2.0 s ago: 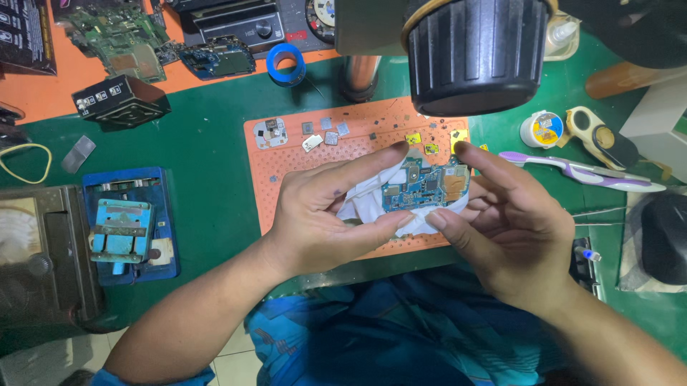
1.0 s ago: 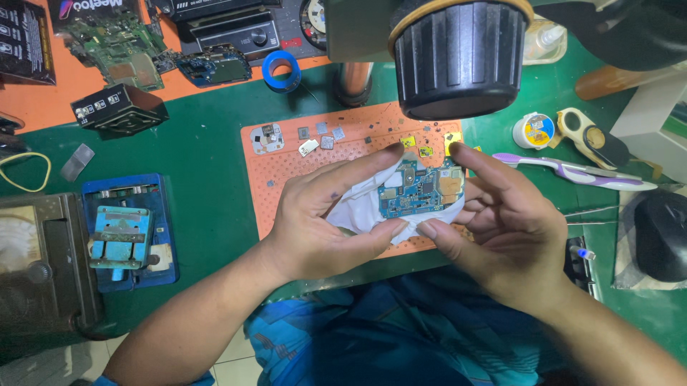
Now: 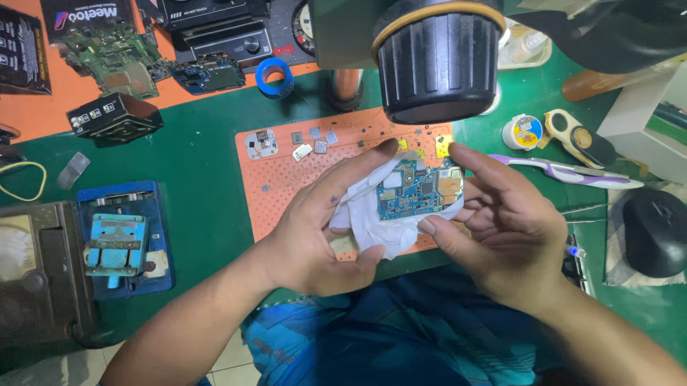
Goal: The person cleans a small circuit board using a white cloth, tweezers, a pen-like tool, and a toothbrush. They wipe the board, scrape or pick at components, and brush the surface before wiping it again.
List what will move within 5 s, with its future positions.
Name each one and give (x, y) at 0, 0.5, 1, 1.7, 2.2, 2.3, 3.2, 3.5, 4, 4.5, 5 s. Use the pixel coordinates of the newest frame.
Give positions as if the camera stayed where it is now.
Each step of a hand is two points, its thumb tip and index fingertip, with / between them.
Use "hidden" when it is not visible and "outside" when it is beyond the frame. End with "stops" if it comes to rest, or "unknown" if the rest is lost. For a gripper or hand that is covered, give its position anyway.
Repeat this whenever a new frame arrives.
small blue circuit board: (422, 190) (411, 190) (433, 260) (385, 227) (384, 232) (384, 232) (350, 213) (338, 218) (338, 210) (335, 208) (344, 205)
white cloth: (376, 217) (361, 204) (379, 229) (386, 176) (385, 178) (385, 177) (569, 195) outside (680, 209) hidden hidden
metal tweezers: (585, 213) (585, 213) (585, 213) (585, 213) (585, 213) (585, 213) (585, 213) (585, 213) (517, 236) (394, 276) (365, 260)
left hand: (380, 246)/(381, 153) (389, 215)/(379, 162) (381, 268)/(389, 215) (390, 213)/(345, 125) (354, 187)/(357, 144) (354, 186)/(357, 146) (375, 219)/(361, 145) (364, 239)/(364, 126) (325, 241)/(362, 165) (341, 218)/(360, 161) (337, 225)/(354, 189)
right hand: (428, 230)/(456, 150) (418, 233)/(447, 161) (447, 249)/(438, 236) (430, 224)/(422, 195) (428, 228)/(428, 207) (429, 228)/(426, 208) (653, 199)/(616, 191) outside (558, 232)/(549, 217) (419, 256)/(421, 258) (391, 260)/(386, 246)

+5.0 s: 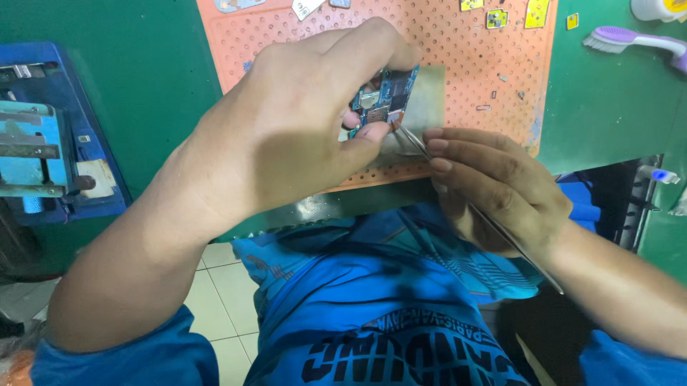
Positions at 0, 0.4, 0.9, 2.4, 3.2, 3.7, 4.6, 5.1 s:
small blue circuit board: (384, 99) (386, 103) (387, 103) (391, 98) (392, 96) (390, 92) (379, 97) (369, 118)
metal tweezers: (480, 211) (485, 207) (490, 203) (495, 205) (495, 205) (488, 208) (498, 221) (580, 146)
left hand: (369, 132)/(408, 69) (371, 137)/(414, 70) (371, 126)/(416, 69) (376, 125)/(417, 64) (390, 121)/(417, 62) (386, 116)/(414, 51) (350, 156)/(396, 35) (379, 146)/(411, 57)
right hand: (441, 185)/(437, 166) (445, 179)/(438, 160) (445, 172)/(442, 158) (451, 177)/(446, 159) (456, 175)/(449, 155) (451, 182)/(442, 158) (448, 193)/(447, 172) (604, 164)/(610, 140)

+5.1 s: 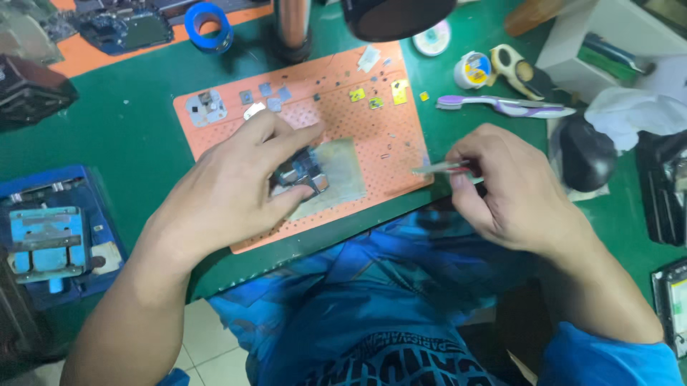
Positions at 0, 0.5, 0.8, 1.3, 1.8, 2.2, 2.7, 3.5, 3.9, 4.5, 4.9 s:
small blue circuit board: (301, 174) (310, 168) (312, 174) (325, 177) (315, 177) (314, 178) (313, 183) (308, 185) (321, 183) (312, 186) (312, 192)
white cloth: (635, 114) (638, 113) outside hidden hidden hidden hidden (638, 156) stops
metal tweezers: (456, 168) (501, 146) stops
silver pen-like craft knife: hidden hidden hidden hidden hidden (501, 99) (495, 98) (458, 227) (437, 223) (425, 235) (428, 226)
purple and white toothbrush: (505, 105) (505, 105) (505, 105) (505, 105) (505, 105) (492, 104) (493, 133) stops
left hand: (311, 190)/(318, 134) (325, 193)/(320, 130) (312, 212)/(323, 142) (319, 214)/(327, 134) (304, 214)/(322, 130) (299, 213)/(328, 134) (312, 220)/(327, 131) (304, 214)/(317, 142) (313, 208)/(323, 141) (302, 214)/(326, 155) (311, 224)/(329, 167)
right hand: (458, 175)/(456, 161) (616, 103)/(639, 106) outside (616, 143)/(614, 129) (522, 109)/(513, 96) (511, 103)/(514, 87) (510, 107)/(510, 97) (458, 218)/(448, 214) (410, 224)/(408, 225) (398, 243)/(373, 231) (406, 231)/(378, 218)

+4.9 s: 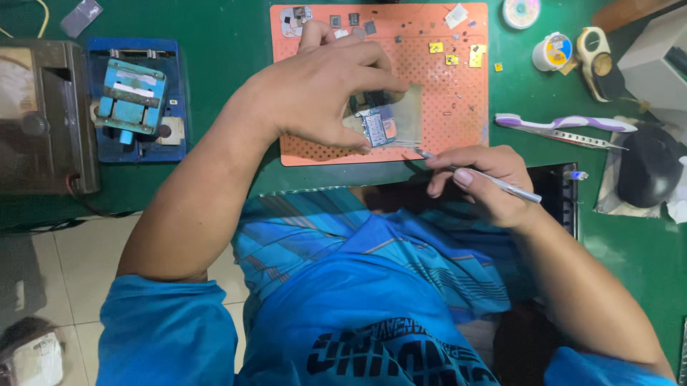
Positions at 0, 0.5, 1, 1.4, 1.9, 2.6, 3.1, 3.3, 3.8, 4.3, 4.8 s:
small blue circuit board: (375, 119) (373, 122) (369, 120) (390, 82) (383, 90) (374, 122) (388, 103) stops
left hand: (364, 152)/(398, 98) (365, 151)/(373, 97) (363, 155)/(375, 91) (387, 77)/(379, 71) (387, 72)/(382, 82) (364, 151)/(353, 97) (385, 117)/(361, 68) (383, 110)/(361, 70) (396, 112)/(363, 71) (393, 110)/(358, 71) (397, 116)/(357, 75)

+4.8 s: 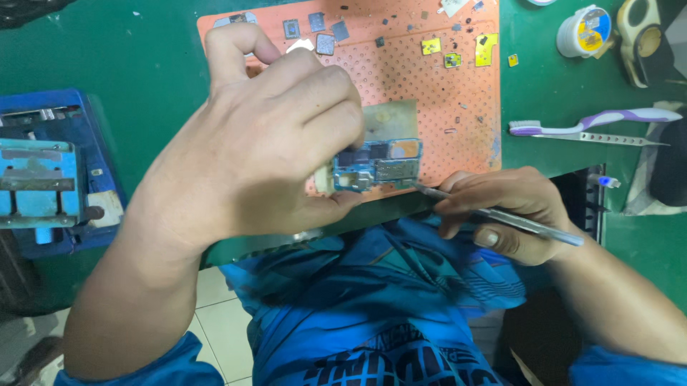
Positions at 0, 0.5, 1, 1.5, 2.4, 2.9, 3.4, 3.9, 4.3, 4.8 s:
small blue circuit board: (377, 165) (365, 151) (359, 162) (352, 173) (355, 170) (356, 171) (357, 172) (359, 173) (357, 160) (362, 153)
metal tweezers: (601, 138) (601, 138) (590, 142) (684, 148) (489, 195) (484, 186) (481, 169) (493, 192) (465, 242) (442, 232)
silver pen-like craft knife: (500, 216) (685, 109) (590, 96) stops
left hand: (390, 181)/(329, 141) (333, 165)/(361, 128) (341, 189)/(388, 110) (344, 192)/(348, 149) (341, 173)/(332, 155) (337, 173)/(334, 156) (332, 174)/(334, 157) (340, 174)/(339, 157) (350, 174)/(382, 118) (341, 177)/(387, 98)
right hand: (482, 239)/(441, 209) (649, 173)/(625, 129) (599, 154)/(605, 128) (648, 145)/(682, 96) (458, 191)/(458, 179) (459, 182)/(455, 171) (460, 172)/(458, 161) (461, 189)/(467, 181) (440, 238)/(444, 222) (422, 230)/(421, 217)

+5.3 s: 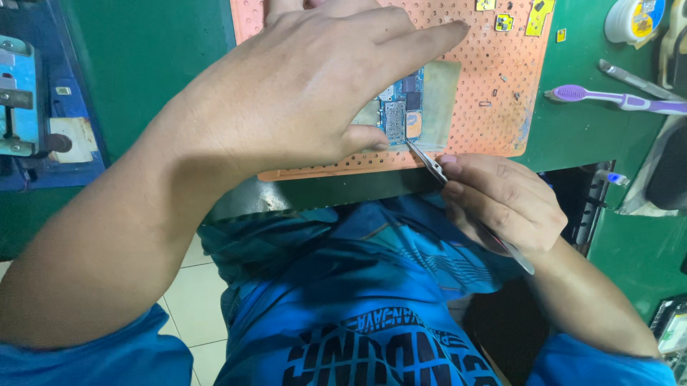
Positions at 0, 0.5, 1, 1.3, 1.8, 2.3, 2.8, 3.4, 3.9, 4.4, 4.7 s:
metal tweezers: (470, 207) (466, 208) (476, 209) (463, 215) (450, 220) (446, 222) (448, 221) (442, 218) (441, 210) (436, 215) (430, 211)
left hand: (380, 144)/(452, 31) (382, 145)/(455, 32) (389, 147)/(463, 27) (393, 150)/(464, 17) (399, 147)/(463, 13) (395, 157)/outside (409, 166)/outside (406, 144)/outside (400, 161)/outside (385, 156)/outside (380, 141)/outside
right hand: (447, 205)/(450, 191) (443, 195)/(444, 188) (455, 203)/(458, 187) (438, 196)/(441, 190) (429, 196)/(436, 193) (428, 198)/(432, 194) (429, 202)/(436, 194) (425, 202)/(431, 192) (430, 193)/(430, 188) (420, 203)/(424, 193) (420, 201)/(419, 188)

